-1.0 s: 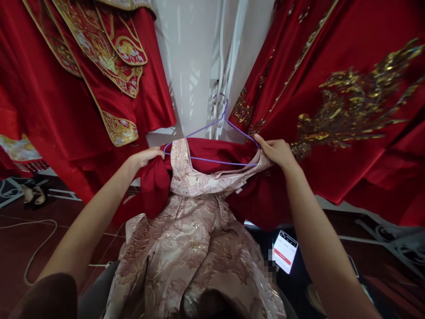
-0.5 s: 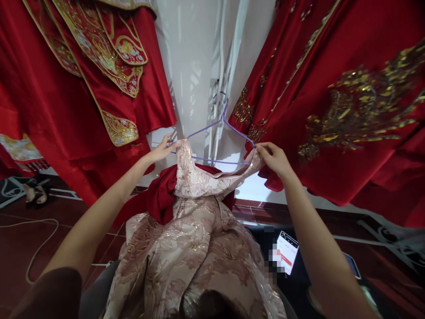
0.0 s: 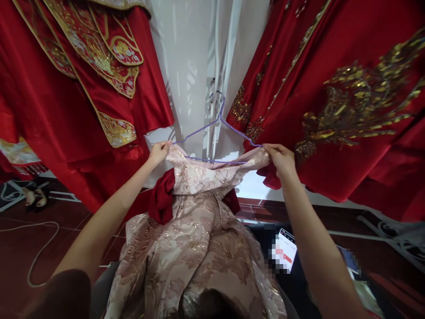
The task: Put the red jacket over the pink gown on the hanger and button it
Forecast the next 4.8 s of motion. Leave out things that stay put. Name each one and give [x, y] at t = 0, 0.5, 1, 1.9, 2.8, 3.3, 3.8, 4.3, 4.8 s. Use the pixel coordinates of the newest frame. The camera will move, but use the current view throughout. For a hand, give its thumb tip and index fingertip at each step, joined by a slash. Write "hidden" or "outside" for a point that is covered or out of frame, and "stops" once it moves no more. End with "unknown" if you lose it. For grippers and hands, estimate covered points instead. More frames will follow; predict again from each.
pink brocade gown: [199, 230] [198, 238] [200, 243] [202, 242] [201, 240] [198, 234] stops
left hand: [171, 142]/[168, 151] [189, 153]/[188, 159] [201, 169]/[201, 174] [203, 169]/[201, 174] [209, 170]/[211, 175] [161, 151]/[163, 158] [185, 141]/[187, 144] [170, 179]/[169, 172] [163, 164]/[161, 167]
right hand: [266, 146]/[265, 146] [261, 175]/[260, 175] [275, 168]/[274, 167] [280, 165]/[278, 162] [250, 140]/[250, 142] stops

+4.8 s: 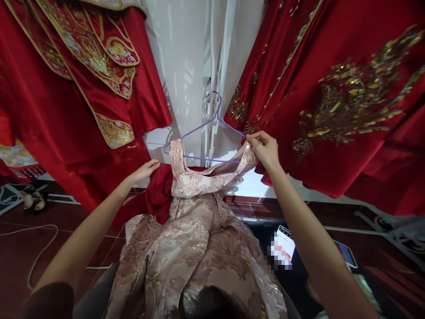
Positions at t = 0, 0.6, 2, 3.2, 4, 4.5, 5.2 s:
pink brocade gown: [197, 230] [199, 231] [198, 251] stops
red jacket with pearl clasps: [159, 191] [190, 174] [179, 158] [218, 181] [209, 176] [206, 177] [207, 180]
left hand: [161, 164]/[160, 167] [202, 122]/[202, 123] [188, 139]/[187, 140] [193, 142]/[192, 144] [201, 154]/[206, 157] [204, 167]/[205, 166] [207, 168]/[207, 170]
right hand: [248, 137]/[248, 140] [248, 141]/[246, 142] [226, 136]/[230, 133] [208, 146]/[212, 151] [213, 164]/[212, 159] [209, 165]/[211, 160] [211, 166]/[210, 156]

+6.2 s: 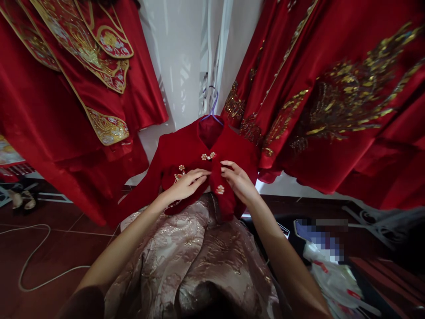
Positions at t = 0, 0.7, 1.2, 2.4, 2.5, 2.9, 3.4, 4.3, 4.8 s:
left hand: [205, 178]/[213, 177] [191, 180]/[193, 180] [183, 176]/[184, 170] [182, 174]/[183, 171] [183, 174]/[183, 172] [190, 193]/[188, 185] [186, 197]/[171, 180] [181, 194]/[171, 191] [180, 194]/[174, 193]
right hand: [222, 173]/[222, 164] [191, 187]/[197, 176] [199, 181]/[201, 175] [187, 171]/[190, 167] [187, 171]/[191, 167] [200, 188]/[198, 187] [201, 194]/[201, 188] [197, 202]/[201, 198] [196, 201]/[198, 196]

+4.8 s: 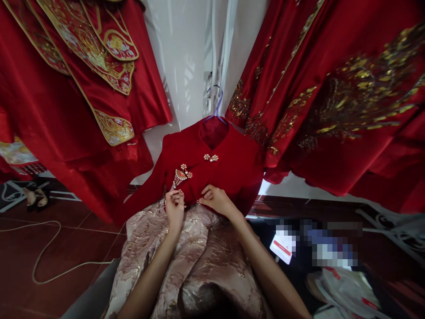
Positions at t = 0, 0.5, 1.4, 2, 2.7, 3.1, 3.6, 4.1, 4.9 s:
left hand: [184, 194]/[178, 193] [183, 198]/[181, 195] [185, 199]/[184, 193] [184, 199]/[185, 196] [183, 199]/[182, 196] [189, 201]/[189, 197] [188, 199]/[185, 199] [186, 178]/[188, 180] [197, 169]/[200, 173]
right hand: [200, 201]/[203, 196] [189, 196]/[192, 190] [189, 194]/[190, 190] [189, 195]/[190, 190] [197, 196]/[196, 191] [199, 193]/[197, 190] [193, 199]/[192, 194] [200, 201]/[202, 196] [202, 208]/[205, 204]

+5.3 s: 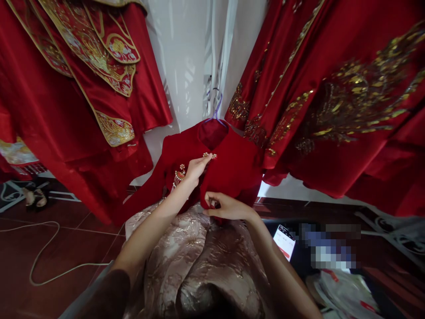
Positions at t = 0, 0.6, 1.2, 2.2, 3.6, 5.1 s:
pink brocade gown: [197, 248] [197, 248] [197, 248] [197, 248] [197, 228] [197, 235]
red jacket with pearl clasps: [210, 174] [212, 174] [212, 174] [209, 150] [156, 180] [157, 199]
left hand: [214, 155]/[215, 159] [212, 158]/[213, 159] [211, 162]/[210, 159] [184, 143]/[192, 128] [164, 165]/[164, 162] [203, 157]/[201, 160]
right hand: [205, 214]/[211, 209] [203, 214]/[209, 208] [205, 221]/[208, 209] [214, 152]/[236, 145] [255, 140]/[263, 153] [262, 176]/[259, 177]

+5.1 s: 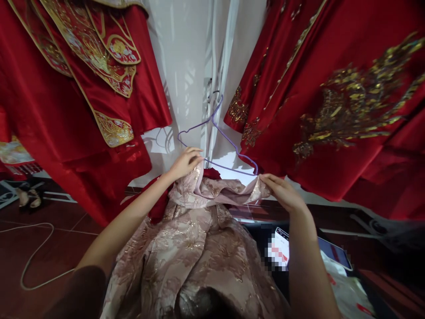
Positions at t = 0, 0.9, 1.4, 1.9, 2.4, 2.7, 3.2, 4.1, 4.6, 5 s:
red jacket with pearl clasps: [158, 199] [158, 199] [158, 199] [158, 199] [158, 199] [155, 201] [154, 186] [182, 170] stops
left hand: [202, 159]/[201, 162] [222, 174]/[217, 178] [166, 155]/[167, 159] [162, 147]/[164, 150] [168, 140]/[172, 142] [168, 179]/[168, 172] [158, 154]/[158, 160] [198, 137]/[191, 139] [192, 138]/[186, 140] [193, 139]/[185, 140]
right hand: [261, 178]/[258, 179] [245, 141]/[246, 145] [249, 135]/[251, 139] [249, 135]/[251, 138] [247, 139]/[248, 143] [246, 140]/[247, 143] [247, 139]/[248, 143] [238, 138]/[240, 144] unknown

